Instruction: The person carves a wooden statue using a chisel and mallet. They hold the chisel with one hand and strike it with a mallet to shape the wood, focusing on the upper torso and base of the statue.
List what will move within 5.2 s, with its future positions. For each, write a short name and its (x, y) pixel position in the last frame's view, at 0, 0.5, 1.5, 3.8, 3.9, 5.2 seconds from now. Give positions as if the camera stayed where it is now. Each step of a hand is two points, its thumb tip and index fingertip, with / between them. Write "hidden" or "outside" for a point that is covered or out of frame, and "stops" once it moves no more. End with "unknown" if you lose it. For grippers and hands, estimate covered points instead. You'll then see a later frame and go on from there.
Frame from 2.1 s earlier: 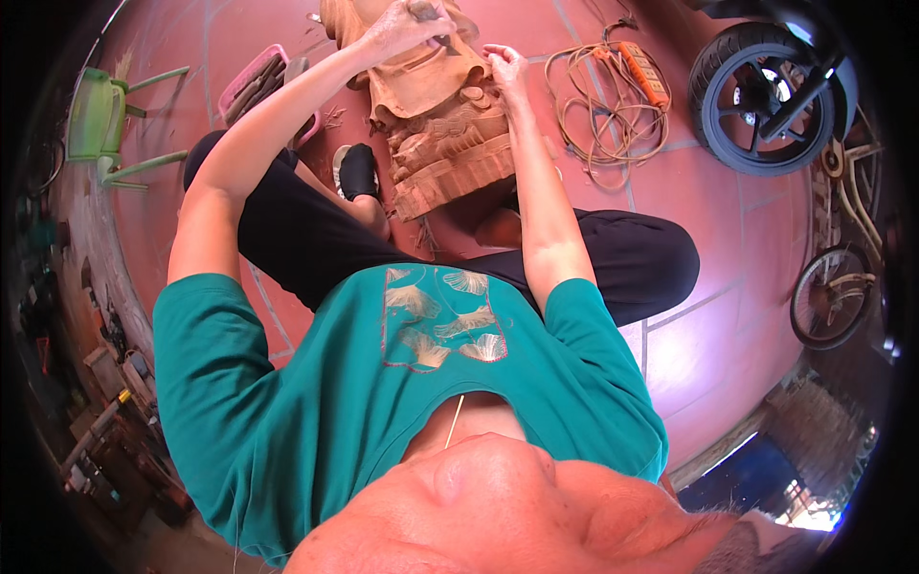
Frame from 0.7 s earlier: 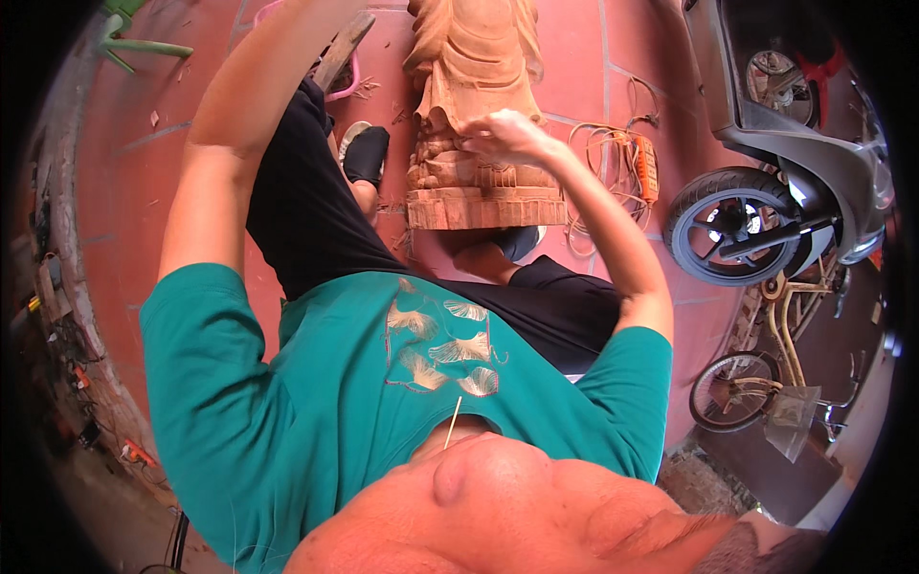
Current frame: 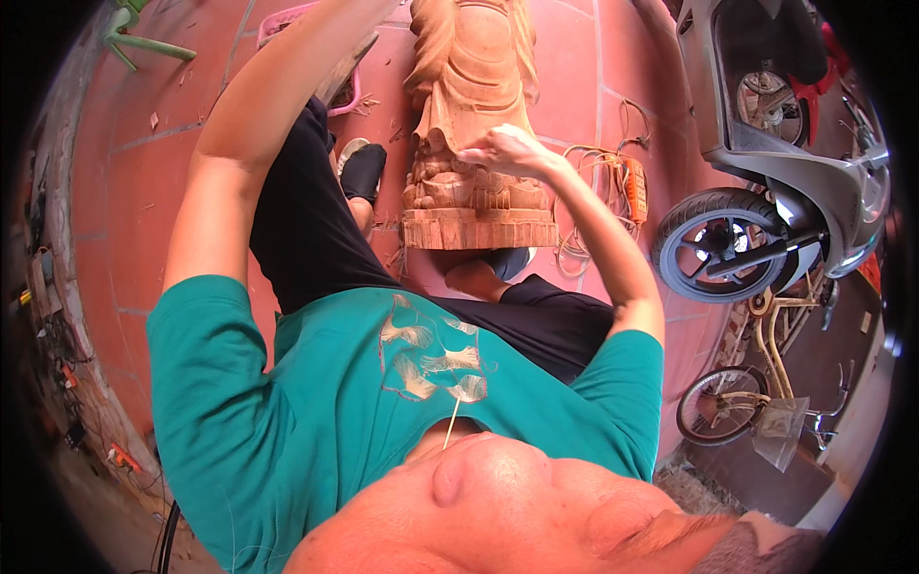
wooden-handled chisel: hidden hidden outside (399, 10) (399, 8) outside
left hand: outside outside outside (420, 9)/(418, 9) (419, 9)/(418, 10) outside
right hand: (458, 154)/(475, 151) (437, 122)/(443, 124) (480, 90)/(493, 80) (483, 98)/(503, 82) stops

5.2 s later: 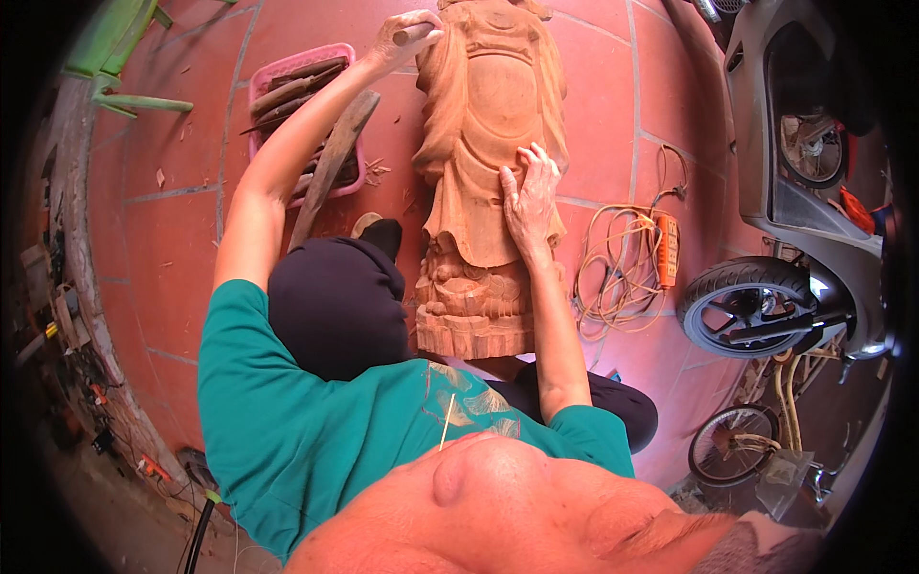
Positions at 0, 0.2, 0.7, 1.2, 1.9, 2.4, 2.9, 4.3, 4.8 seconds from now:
wooden-handled chisel: (416, 33) (424, 42) (418, 73) (415, 38) (393, 38) (412, 38) (382, 77) (415, 68) (416, 55)
left hand: (440, 33)/(438, 28) (441, 37)/(441, 30) (431, 68)/(433, 59) (439, 36)/(438, 31) (429, 42)/(429, 43) (445, 33)/(445, 30) (416, 69)/(425, 67) (430, 61)/(432, 52) (433, 50)/(434, 43)

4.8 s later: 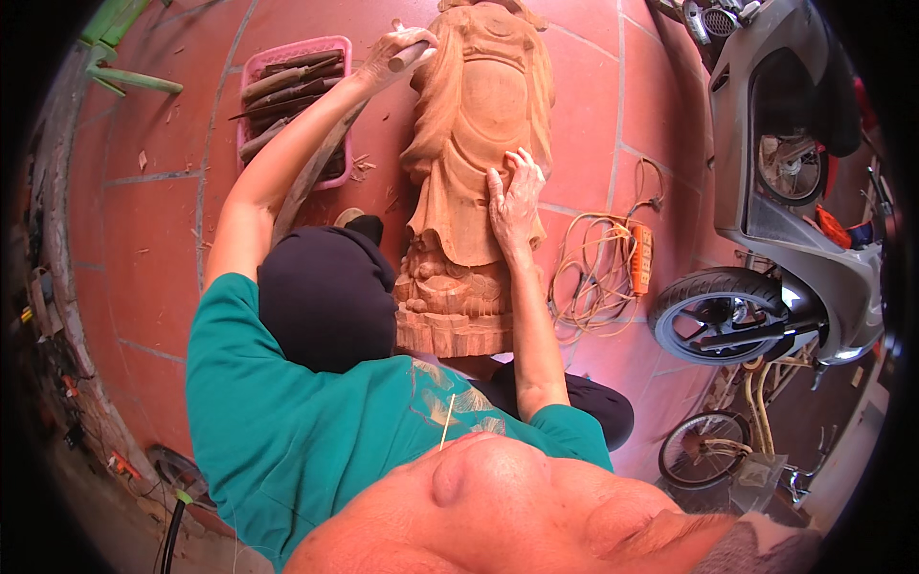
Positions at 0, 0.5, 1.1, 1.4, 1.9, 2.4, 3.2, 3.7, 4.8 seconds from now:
wooden-handled chisel: (411, 55) (398, 69) (400, 78) (412, 55) (399, 72) (409, 76) (401, 74) (398, 86) (394, 65)
left hand: (428, 51)/(430, 44) (417, 69)/(419, 65) (420, 72)/(420, 66) (430, 50)/(431, 44) (418, 70)/(421, 64) (424, 72)/(426, 66) (421, 73)/(421, 64) (419, 81)/(420, 72) (425, 55)/(431, 57)

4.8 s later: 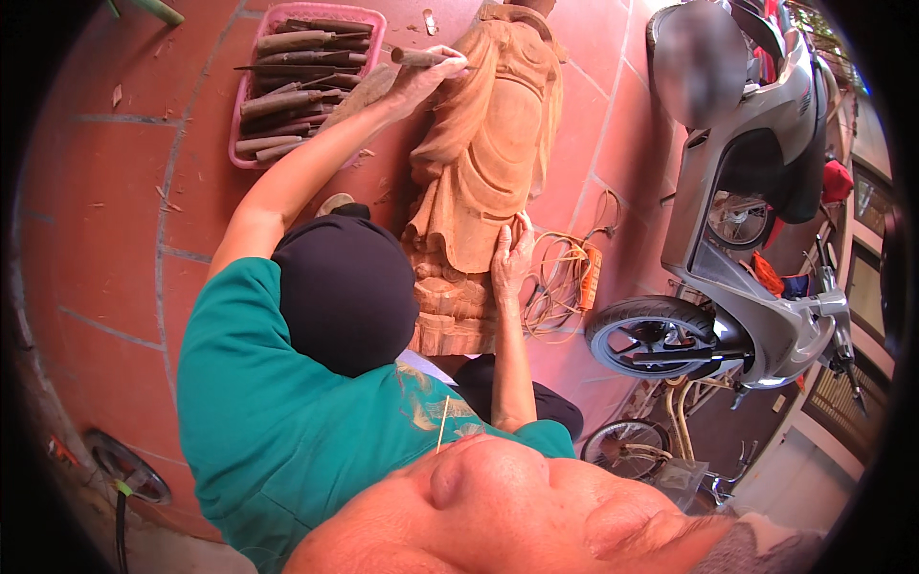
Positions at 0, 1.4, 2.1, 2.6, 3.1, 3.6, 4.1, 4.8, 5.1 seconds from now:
wooden-handled chisel: (427, 59) (403, 68) (432, 53) (429, 55) (394, 86) (420, 64) (414, 58) (426, 78) (420, 84)
left hand: (461, 59)/(464, 62) (441, 67)/(446, 70) (469, 56)/(468, 58) (465, 55)/(467, 58) (428, 83)/(434, 87) (457, 63)/(461, 67) (450, 61)/(453, 64) (459, 79)/(459, 80) (453, 101)/(447, 102)

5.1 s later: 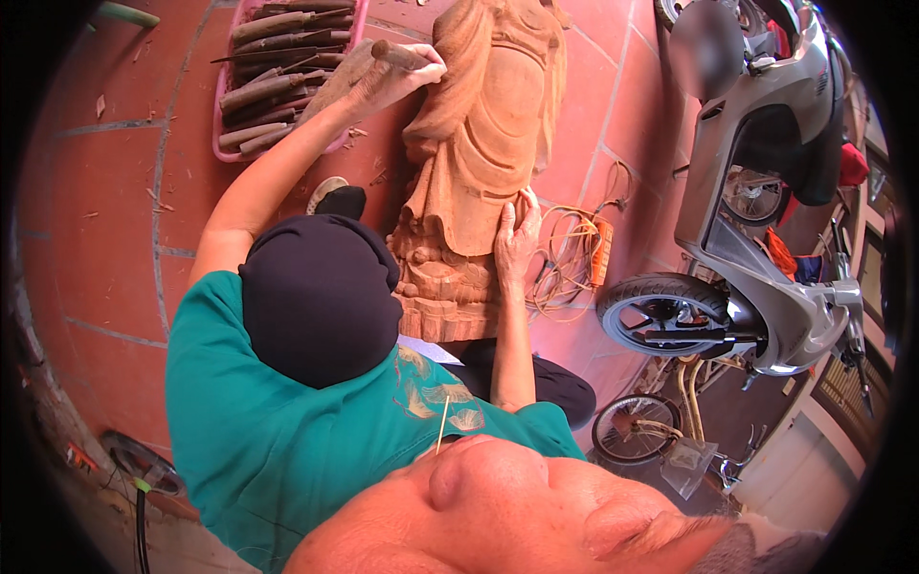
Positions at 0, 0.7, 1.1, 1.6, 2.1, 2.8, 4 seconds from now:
wooden-handled chisel: (406, 57) (397, 45) (388, 67) (428, 82) (430, 98) (425, 89) (422, 83)
left hand: (444, 72)/(438, 74) (437, 47)/(441, 50) (421, 77)/(417, 76) (451, 72)/(454, 65) (451, 84)/(457, 74) (444, 80)/(454, 69) (449, 73)/(454, 66)

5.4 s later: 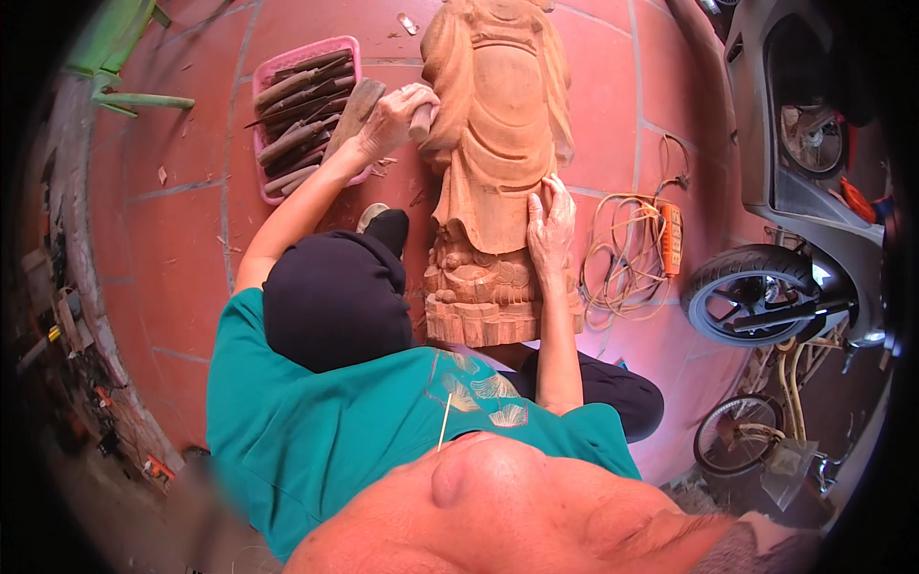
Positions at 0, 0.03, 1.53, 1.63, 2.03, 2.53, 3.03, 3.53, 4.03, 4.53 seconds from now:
wooden-handled chisel: (424, 115) (425, 112) (416, 116) (411, 125) (403, 115) (415, 127) (405, 120) (411, 125) (407, 126) (403, 136)

